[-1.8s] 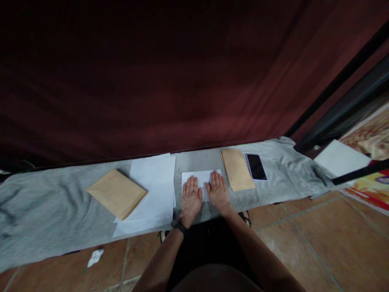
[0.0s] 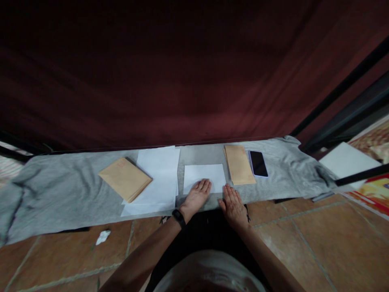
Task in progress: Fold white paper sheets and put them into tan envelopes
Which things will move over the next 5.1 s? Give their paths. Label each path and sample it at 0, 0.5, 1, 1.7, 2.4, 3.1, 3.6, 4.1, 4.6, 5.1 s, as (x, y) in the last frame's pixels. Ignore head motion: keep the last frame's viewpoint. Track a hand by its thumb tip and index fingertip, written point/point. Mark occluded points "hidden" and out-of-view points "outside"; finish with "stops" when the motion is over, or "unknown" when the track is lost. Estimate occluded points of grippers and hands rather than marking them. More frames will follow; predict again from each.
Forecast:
left hand: (203, 193)/(212, 184) (206, 196)/(211, 187) (203, 197)/(211, 188) (208, 203)/(211, 191) (210, 206)/(212, 191) (211, 194)/(210, 181) (209, 183)/(207, 171) (207, 184)/(207, 172) (205, 178)/(206, 168) (200, 176)/(199, 165)
right hand: (220, 202)/(224, 188) (213, 200)/(213, 187) (218, 202)/(218, 189) (220, 201)/(223, 188) (218, 201)/(219, 188) (220, 202)/(222, 188) (218, 196)/(219, 184) (209, 177)/(207, 170) (208, 174)/(208, 166) (208, 174)/(210, 166)

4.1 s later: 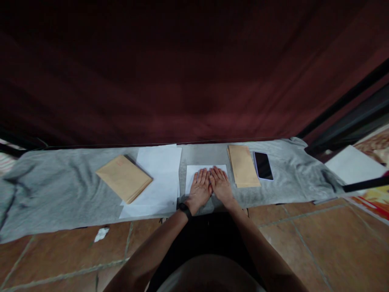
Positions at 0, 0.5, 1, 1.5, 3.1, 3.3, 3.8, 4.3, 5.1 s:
folded white paper sheet: (207, 179) (207, 179) (206, 179) (207, 180) (206, 183) (207, 186) (211, 187) (210, 179) (208, 180)
left hand: (209, 186)/(210, 173) (207, 180)/(209, 169) (203, 177)/(201, 166) (200, 178)/(197, 167) (209, 200)/(212, 189) (206, 200)/(215, 192) (199, 203)/(211, 194) (195, 200)/(210, 193) (200, 204)/(207, 194)
right hand: (211, 179)/(209, 171) (211, 176)/(211, 167) (210, 176)/(212, 166) (215, 184)/(220, 172) (224, 198)/(225, 199) (224, 201)/(224, 199) (225, 202)/(226, 201) (230, 195)/(227, 194) (211, 208)/(208, 193)

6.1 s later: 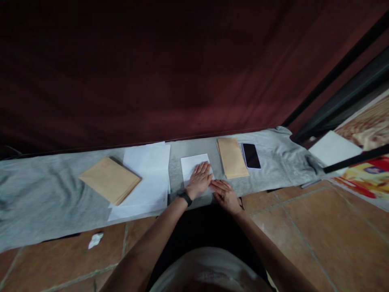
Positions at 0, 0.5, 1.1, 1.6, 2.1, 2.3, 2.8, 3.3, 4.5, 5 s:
folded white paper sheet: (197, 174) (198, 175) (198, 175) (194, 166) (195, 171) stops
left hand: (211, 175)/(210, 166) (194, 179)/(192, 169) (185, 192)/(192, 186) (187, 179)/(184, 185) (187, 190)/(189, 192) (194, 192)/(194, 184) (200, 194)/(192, 179) (200, 194)/(192, 179) (191, 174)/(189, 164) (193, 170)/(192, 162)
right hand: (215, 193)/(208, 186) (216, 192)/(208, 186) (216, 189)/(210, 185) (214, 177)/(210, 165) (199, 188)/(197, 179) (201, 187)/(197, 178) (204, 189)/(204, 177) (199, 184)/(198, 173) (198, 172)/(199, 163) (196, 169)/(195, 161)

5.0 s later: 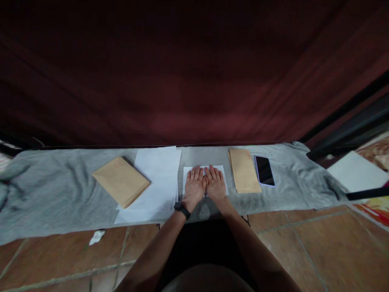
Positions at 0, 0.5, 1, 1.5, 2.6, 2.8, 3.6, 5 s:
left hand: (203, 179)/(202, 170) (199, 179)/(196, 169) (204, 192)/(202, 179) (205, 203)/(205, 188) (206, 209)/(207, 194) (205, 209)/(206, 194) (208, 196)/(205, 183) (200, 198)/(198, 185)
right hand: (206, 178)/(206, 169) (210, 178)/(217, 169) (212, 179)/(220, 170) (207, 195)/(207, 183) (223, 208)/(227, 193) (216, 207)/(217, 193) (219, 206)/(220, 193) (214, 200)/(215, 188)

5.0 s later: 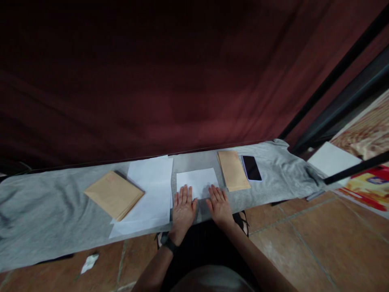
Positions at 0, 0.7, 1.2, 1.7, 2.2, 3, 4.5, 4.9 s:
folded white paper sheet: (197, 184) (198, 184) (197, 184) (197, 182) (199, 183) (199, 198) (196, 190) (196, 189)
left hand: (194, 201)/(191, 189) (195, 201)/(190, 189) (195, 201)/(191, 188) (195, 202)/(191, 190) (183, 202)/(178, 188) (186, 189)/(181, 181) (185, 192)/(183, 193) (185, 190)/(181, 190)
right hand: (208, 201)/(208, 190) (215, 198)/(218, 186) (213, 189)/(217, 183) (218, 185)/(215, 186) (218, 197)/(210, 193) (216, 215)/(210, 214) (210, 187)/(210, 180) (209, 184)/(209, 179)

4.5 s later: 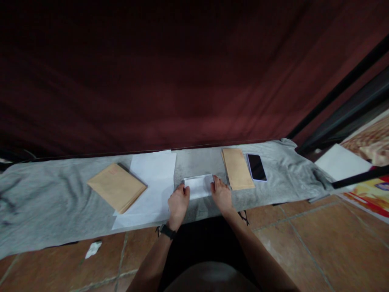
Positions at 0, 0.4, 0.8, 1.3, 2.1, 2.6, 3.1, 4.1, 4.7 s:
left hand: (187, 188)/(185, 188) (188, 186)/(184, 186) (188, 186)/(185, 185) (208, 192)/(204, 180) (195, 193)/(189, 181) (192, 193)/(187, 181) (192, 189)/(190, 185) unknown
right hand: (213, 184)/(213, 177) (213, 182)/(212, 176) (204, 190)/(204, 180) (206, 191)/(204, 180) (198, 196)/(198, 184) (208, 193)/(211, 181) (207, 196)/(209, 182) (213, 193)/(212, 182) (209, 189)/(208, 180)

